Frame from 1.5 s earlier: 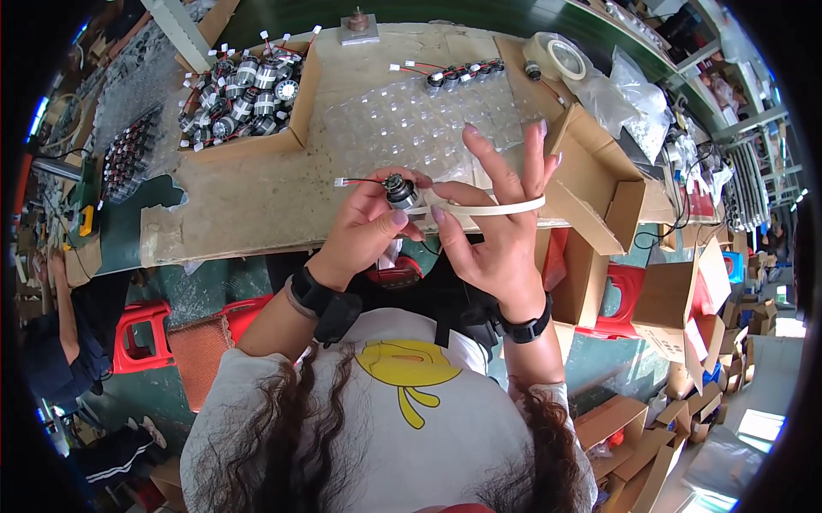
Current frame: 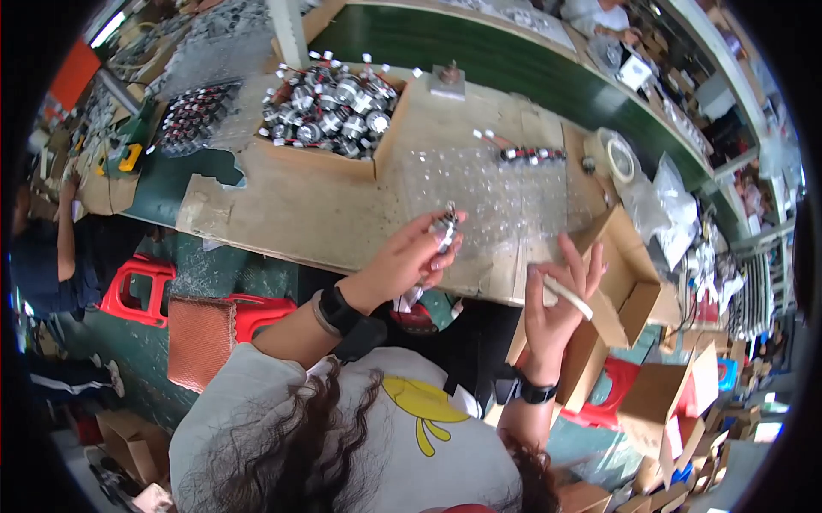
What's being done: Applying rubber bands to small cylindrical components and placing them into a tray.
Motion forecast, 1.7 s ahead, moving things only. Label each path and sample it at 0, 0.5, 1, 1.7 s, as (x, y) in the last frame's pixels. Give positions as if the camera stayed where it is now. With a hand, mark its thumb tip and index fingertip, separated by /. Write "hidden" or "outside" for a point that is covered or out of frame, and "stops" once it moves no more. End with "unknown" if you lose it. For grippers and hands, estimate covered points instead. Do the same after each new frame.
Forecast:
small metal cylindrical motor with wires: (443, 232) (401, 190) (333, 133) hidden
thin white tape roll: (566, 296) (566, 317) (557, 314) (555, 311)
left hand: (441, 234)/(464, 216) (385, 192)/(402, 167) (340, 147)/(338, 115) (341, 182)/(273, 145)
right hand: (533, 273)/(535, 273) (536, 294)/(538, 297) (525, 294)/(526, 294) (523, 294)/(523, 293)

